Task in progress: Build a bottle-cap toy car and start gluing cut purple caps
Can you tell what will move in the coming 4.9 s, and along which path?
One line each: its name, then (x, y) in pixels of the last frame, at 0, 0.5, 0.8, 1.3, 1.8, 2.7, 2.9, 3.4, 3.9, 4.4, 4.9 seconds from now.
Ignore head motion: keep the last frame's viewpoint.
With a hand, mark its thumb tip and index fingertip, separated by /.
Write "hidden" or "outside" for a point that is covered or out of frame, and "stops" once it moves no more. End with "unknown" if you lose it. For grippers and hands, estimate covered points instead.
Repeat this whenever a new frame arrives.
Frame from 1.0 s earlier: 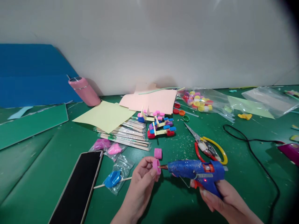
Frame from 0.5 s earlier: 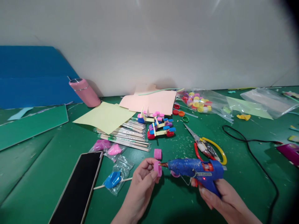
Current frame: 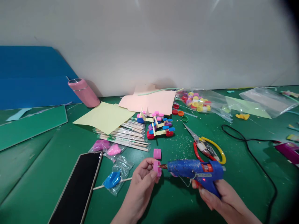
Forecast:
right hand: (201, 187)/(194, 188) (200, 183)/(194, 183) (200, 184)/(194, 184) (200, 182)/(194, 182) (200, 183)/(194, 184) (201, 185)/(197, 188) (201, 187)/(196, 188) (203, 188)/(196, 191) (205, 193)/(198, 195) (206, 192)/(198, 196) (206, 194)/(198, 196)

